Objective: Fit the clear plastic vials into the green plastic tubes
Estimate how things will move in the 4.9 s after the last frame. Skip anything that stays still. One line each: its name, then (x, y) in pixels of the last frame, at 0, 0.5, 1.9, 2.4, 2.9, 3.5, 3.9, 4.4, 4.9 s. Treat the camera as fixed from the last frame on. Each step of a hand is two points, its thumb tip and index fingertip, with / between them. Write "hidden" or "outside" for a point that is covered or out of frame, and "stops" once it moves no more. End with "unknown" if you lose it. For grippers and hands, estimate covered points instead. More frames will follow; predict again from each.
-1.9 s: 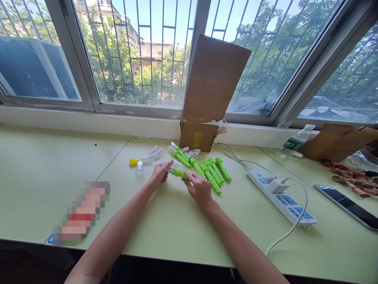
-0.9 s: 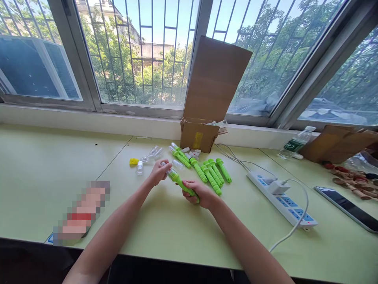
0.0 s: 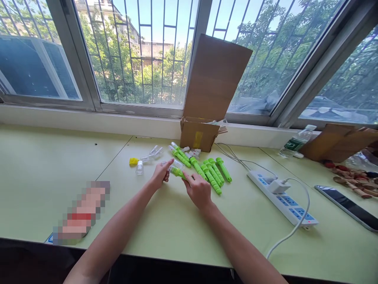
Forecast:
left hand: (174, 161)/(168, 169) (172, 165)/(167, 168) (173, 162)/(169, 161) (173, 161)/(168, 158) (172, 159)/(170, 156) (173, 162)/(172, 167) (172, 163)/(169, 170) (168, 166)/(164, 171) (169, 165)/(164, 171)
right hand: (184, 179)/(182, 171) (180, 183)/(180, 174) (181, 182)/(180, 173) (176, 182)/(175, 185) (178, 181)/(175, 186) (187, 179)/(184, 172) (185, 181)/(183, 172) (180, 184)/(180, 175) (180, 186)/(178, 177)

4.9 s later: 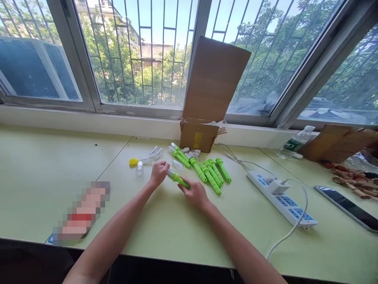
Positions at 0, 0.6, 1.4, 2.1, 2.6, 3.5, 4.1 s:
green plastic tube: (180, 180) (184, 171) (187, 172) (185, 171) (180, 164) stops
clear plastic vial with white cap: (170, 174) (172, 158) (177, 164) (174, 158) (168, 153) stops
left hand: (168, 165)/(164, 171) (169, 158)/(168, 161) (180, 174)/(176, 165) (176, 178)/(177, 167) (176, 178)/(177, 167) (176, 178)/(176, 167) (174, 172)/(172, 162)
right hand: (180, 186)/(178, 177) (187, 178)/(186, 170) (191, 178)/(191, 172) (193, 179)/(191, 174) (184, 182)/(182, 179) (192, 179)/(192, 170) (195, 180)/(192, 178)

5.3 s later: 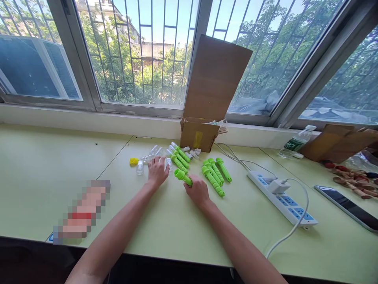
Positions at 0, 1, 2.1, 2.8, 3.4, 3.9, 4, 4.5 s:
left hand: (168, 165)/(166, 159) (149, 158)/(141, 158) (179, 168)/(177, 167) (183, 173)/(181, 173) (183, 177)/(177, 170) (182, 178)/(176, 173) stops
right hand: (187, 183)/(188, 183) (187, 184)/(187, 184) (188, 183)/(188, 183) (188, 182)/(189, 182) (186, 180)/(188, 181) (182, 181)/(185, 170) (182, 181)/(183, 170) (184, 182)/(181, 170)

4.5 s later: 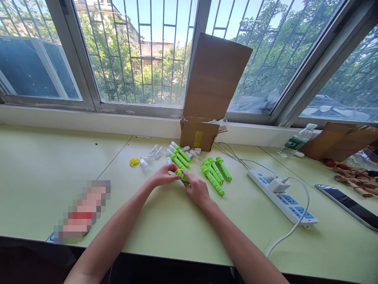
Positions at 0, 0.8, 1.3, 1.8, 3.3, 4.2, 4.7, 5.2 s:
green plastic tube: (184, 176) (183, 176) (183, 177) (186, 176) (191, 172) stops
small yellow ring: (178, 171) (178, 171) (179, 172) (182, 171) (186, 166) stops
left hand: (182, 177)/(178, 174) (182, 176)/(178, 173) (183, 177)/(179, 174) (184, 177)/(182, 173) (185, 174)/(185, 170) (185, 172)/(185, 169) stops
right hand: (184, 181)/(181, 170) (184, 182)/(181, 169) (186, 183)/(181, 170) (187, 180)/(185, 168) (189, 176)/(190, 164) stops

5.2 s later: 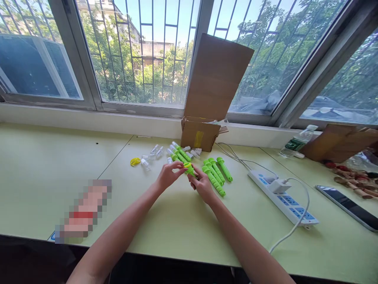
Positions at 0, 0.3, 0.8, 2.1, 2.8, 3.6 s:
green plastic tube: (191, 172) (191, 174) (192, 178) (193, 183) stops
right hand: (188, 175)/(189, 164) (189, 175)/(187, 164) (188, 176)/(185, 167) (188, 178)/(185, 172) (189, 178)/(188, 177) (189, 178)/(188, 176)

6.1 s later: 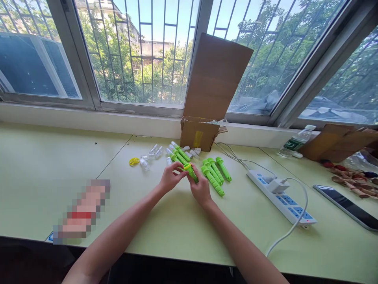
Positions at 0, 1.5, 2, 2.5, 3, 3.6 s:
green plastic tube: (191, 173) (190, 183) (188, 183) (187, 174) stops
right hand: (188, 175)/(191, 163) (186, 177)/(187, 178) (183, 179)/(183, 178) (184, 180)/(184, 170) (184, 179)/(182, 172) (186, 179)/(186, 182)

